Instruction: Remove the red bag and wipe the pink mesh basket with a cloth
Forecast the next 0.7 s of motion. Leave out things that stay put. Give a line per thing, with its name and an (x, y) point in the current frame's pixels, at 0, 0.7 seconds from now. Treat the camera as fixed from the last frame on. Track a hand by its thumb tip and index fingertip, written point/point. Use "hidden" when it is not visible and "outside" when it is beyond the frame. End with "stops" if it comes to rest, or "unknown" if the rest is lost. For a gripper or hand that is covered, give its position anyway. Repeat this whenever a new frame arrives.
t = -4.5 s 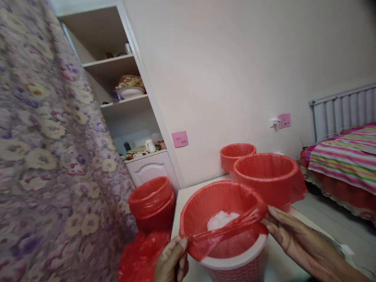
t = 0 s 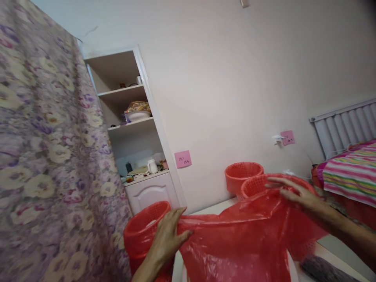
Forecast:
red plastic bag: (238, 241) (248, 238)
left hand: (190, 231)/(185, 209) (199, 228)/(208, 223)
right hand: (279, 189)/(270, 183) (296, 180)/(292, 174)

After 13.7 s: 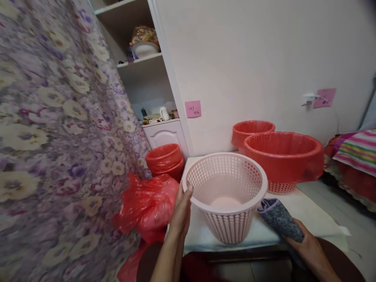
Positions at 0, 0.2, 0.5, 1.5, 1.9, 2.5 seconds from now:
pink mesh basket: (226, 196) (225, 197) (232, 213) (233, 207) (233, 213) (236, 209)
grey cloth: (281, 220) (281, 222) hidden hidden (269, 232) (236, 251)
left hand: (190, 186)/(191, 176) (193, 195)/(190, 178) (188, 215)/(179, 192) (221, 237)/(227, 217) (224, 235)/(225, 214) (216, 235)/(220, 214)

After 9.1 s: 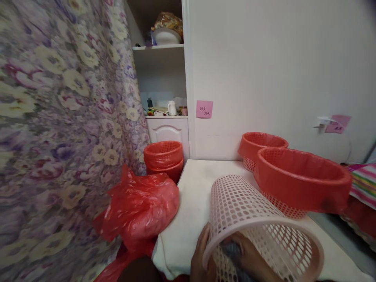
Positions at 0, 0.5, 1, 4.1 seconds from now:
pink mesh basket: (253, 223) (243, 218) (238, 211) (250, 222)
grey cloth: (233, 252) (234, 236) (235, 222) (229, 231)
left hand: (210, 252)/(207, 229) (203, 230)/(204, 209) (204, 214)/(206, 199) (208, 221)/(210, 216)

